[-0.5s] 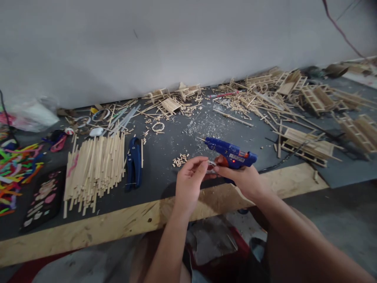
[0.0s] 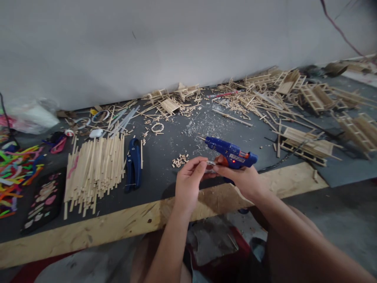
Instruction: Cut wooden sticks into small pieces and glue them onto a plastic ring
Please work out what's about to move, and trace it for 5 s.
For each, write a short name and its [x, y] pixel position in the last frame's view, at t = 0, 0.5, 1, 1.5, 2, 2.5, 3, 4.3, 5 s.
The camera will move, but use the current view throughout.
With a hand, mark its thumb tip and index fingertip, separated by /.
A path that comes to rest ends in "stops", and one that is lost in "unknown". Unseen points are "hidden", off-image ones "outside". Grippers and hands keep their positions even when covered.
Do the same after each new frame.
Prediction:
blue hot glue gun: [233, 154] [233, 154] [238, 159] [236, 161] [236, 161] [236, 159] [230, 141] stops
white perforated plastic ring: [210, 166] [211, 165] [194, 164] [195, 165] [195, 165] [194, 165] [166, 159] [169, 164] [202, 169]
small cut wooden piece: hidden hidden hidden hidden hidden hidden hidden [186, 162] [215, 164]
left hand: [205, 163]/[207, 160] [207, 162]/[206, 160] [189, 157]/[192, 157] [189, 158]/[193, 158] [189, 157]/[192, 158] [188, 157]/[192, 158] [163, 155]/[163, 154] [165, 160]/[166, 159] [198, 162]/[200, 164]
right hand: [216, 167]/[219, 163] [216, 166]/[220, 162] [224, 169]/[227, 173] [221, 172]/[228, 179] [222, 172]/[231, 183] [222, 170]/[228, 176] [232, 138]/[227, 146] [190, 166]/[188, 167] [219, 166]/[215, 164]

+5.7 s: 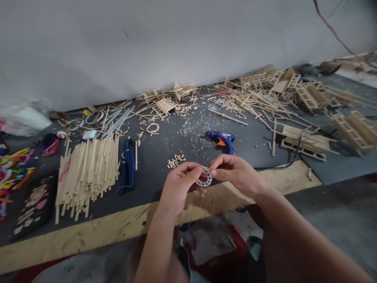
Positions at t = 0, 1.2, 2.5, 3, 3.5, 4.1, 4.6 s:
white perforated plastic ring: [204, 177] [204, 177] [203, 173] [204, 173] [206, 171] stops
left hand: [202, 169]/[204, 170] [204, 169]/[205, 170] [202, 167]/[203, 168] [203, 168]/[204, 167] [203, 165]/[203, 165] [206, 165]/[205, 162] [206, 165]/[208, 161]
right hand: [211, 173]/[213, 171] [209, 174]/[212, 171] [210, 168]/[209, 171] [211, 167]/[211, 171] [211, 165]/[209, 163] [212, 165]/[212, 167] [212, 163]/[214, 167]

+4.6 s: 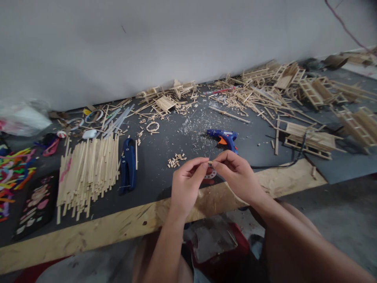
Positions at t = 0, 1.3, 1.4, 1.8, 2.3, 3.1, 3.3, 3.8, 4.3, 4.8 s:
white perforated plastic ring: [210, 171] [206, 167] [205, 167] [207, 170] [208, 171] [209, 170] [210, 170] [210, 170] [199, 167] [194, 165]
left hand: [207, 165]/[209, 160] [202, 161]/[203, 157] [200, 161]/[200, 156] [204, 163]/[205, 158] [205, 164]/[206, 159] [206, 164]/[207, 160] [208, 164]/[209, 160] [208, 164]/[209, 159] [195, 162]/[196, 157] [189, 160]/[187, 152]
right hand: [214, 163]/[215, 166] [224, 152]/[222, 151] [232, 144]/[231, 145] [212, 164]/[210, 162] [213, 161]/[211, 162] [213, 161]/[213, 164] [214, 161]/[214, 165] [213, 162]/[213, 165] [243, 142]/[242, 146] [226, 148]/[225, 142]

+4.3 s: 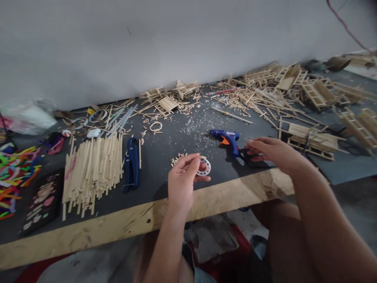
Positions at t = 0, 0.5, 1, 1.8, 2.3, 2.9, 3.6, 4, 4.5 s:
blue hot glue gun: [227, 138] [232, 133] [238, 153] [236, 156] [236, 156] [252, 146] [232, 134] stops
white perforated plastic ring: [203, 166] [198, 163] [191, 162] [193, 161] [193, 161] [192, 160] [164, 153] [163, 155] [174, 159]
left hand: [199, 161]/[199, 156] [193, 158]/[191, 151] [186, 156]/[188, 155] [187, 156]/[190, 154] [187, 155]/[189, 155] [187, 156]/[188, 154] [160, 152]/[160, 151] [159, 154]/[159, 153] [169, 155]/[169, 154]
right hand: [246, 142]/[245, 146] [229, 147]/[228, 142] [227, 163]/[229, 166] [223, 170]/[229, 171] [224, 169]/[229, 170] [243, 157]/[243, 159] [229, 145]/[226, 143] [183, 169]/[183, 165] [191, 159]/[189, 160]

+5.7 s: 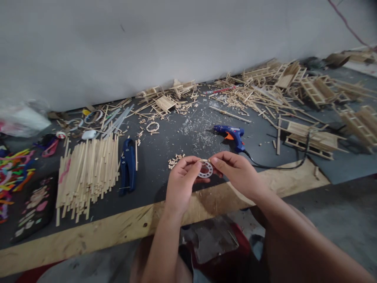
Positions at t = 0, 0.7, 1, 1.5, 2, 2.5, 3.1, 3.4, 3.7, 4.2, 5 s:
white perforated plastic ring: [204, 169] [204, 166] [205, 165] [207, 166] [209, 167] [210, 168] [209, 168] [209, 164] [209, 163] [208, 161] [229, 165]
left hand: [201, 163]/[201, 161] [201, 162]/[200, 159] [201, 163]/[201, 159] [205, 164]/[207, 158] [207, 164]/[209, 159] [207, 166]/[210, 162] [206, 164]/[208, 160] [207, 164]/[209, 158] [207, 165]/[209, 156] [208, 165]/[209, 158] [209, 167]/[213, 168]
right hand: [212, 159]/[209, 165] [211, 160]/[206, 162] [209, 165]/[208, 163] [210, 165]/[208, 162] [213, 162]/[211, 163] [213, 165]/[210, 166] [212, 165]/[208, 162] [212, 167]/[210, 166] [213, 166]/[211, 163] [214, 164]/[212, 161] [235, 160]/[231, 159]

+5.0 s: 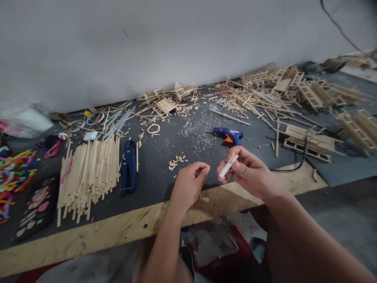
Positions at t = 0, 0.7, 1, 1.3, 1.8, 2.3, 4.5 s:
white perforated plastic ring: [228, 167] [230, 154] [223, 147] [214, 151] [205, 157] [190, 159] [203, 181]
left hand: [209, 169]/[213, 169] [167, 138]/[163, 141] [153, 137]/[155, 134] [205, 149]/[202, 142] [205, 153]/[206, 153] [188, 157]/[190, 155] unknown
right hand: [234, 162]/[230, 161] [236, 148]/[235, 149] [229, 143]/[229, 145] [218, 149]/[218, 148] [222, 143]/[221, 144] [235, 144]/[240, 143] [112, 99]/[108, 96]

